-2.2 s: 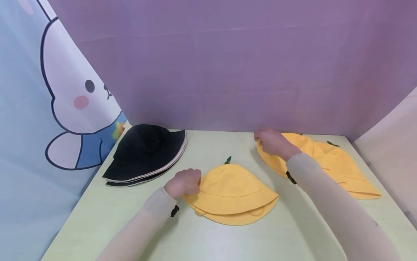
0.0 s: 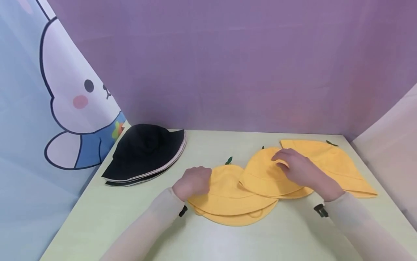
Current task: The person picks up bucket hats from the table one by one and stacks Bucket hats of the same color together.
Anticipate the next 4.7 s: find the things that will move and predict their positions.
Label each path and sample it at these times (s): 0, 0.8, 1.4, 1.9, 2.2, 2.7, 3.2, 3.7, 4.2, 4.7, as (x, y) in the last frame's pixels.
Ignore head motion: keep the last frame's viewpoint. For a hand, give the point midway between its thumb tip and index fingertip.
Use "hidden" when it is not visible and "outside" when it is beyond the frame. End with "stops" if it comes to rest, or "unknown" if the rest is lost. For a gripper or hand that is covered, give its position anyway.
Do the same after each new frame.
yellow bucket hat with sprout: (274, 173) (279, 172) (278, 171) (261, 172) (249, 174) (233, 185) (231, 190) (231, 190) (230, 190) (231, 180)
left hand: (206, 183) (242, 180) (236, 172) (213, 171) (199, 172) (182, 184) (181, 191) (186, 187) (209, 196) (211, 186)
right hand: (275, 163) (317, 162) (316, 164) (302, 167) (292, 173) (278, 186) (273, 195) (267, 190) (250, 199) (250, 188)

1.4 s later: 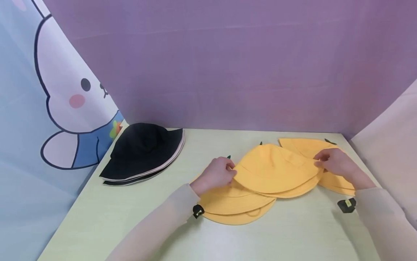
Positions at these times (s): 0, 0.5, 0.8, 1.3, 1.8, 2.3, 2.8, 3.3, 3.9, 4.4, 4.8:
yellow bucket hat with sprout: (277, 170) (259, 171) (247, 173) (231, 184) (229, 189) (230, 189) (229, 189) (230, 179) stops
left hand: (234, 171) (212, 170) (197, 171) (180, 183) (179, 190) (184, 186) (207, 195) (210, 185) stops
right hand: (314, 162) (300, 166) (291, 171) (276, 184) (272, 193) (265, 189) (249, 197) (249, 187) (257, 171) (276, 145) (285, 143)

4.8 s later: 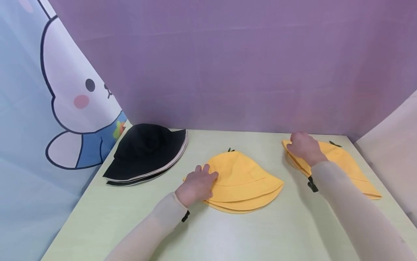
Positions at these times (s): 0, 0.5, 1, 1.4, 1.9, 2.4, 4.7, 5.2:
yellow bucket hat with sprout: (334, 165) (333, 167) (332, 167) (327, 166) (317, 166) (292, 173) stops
left hand: (213, 186) (212, 186) (213, 186) (212, 186) (213, 186) (212, 186) (250, 177) (250, 174)
right hand: (289, 145) (286, 151) (287, 151) (289, 157) (288, 162) (270, 176) unknown

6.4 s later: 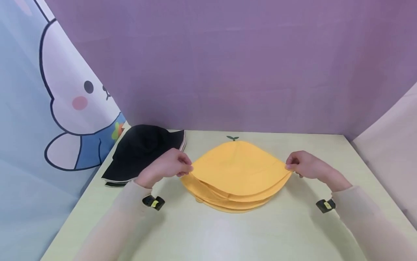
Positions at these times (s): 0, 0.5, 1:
yellow bucket hat with sprout: (240, 170) (232, 175) (232, 176)
left hand: (190, 169) (182, 179) (190, 174)
right hand: (285, 169) (275, 178) (267, 171)

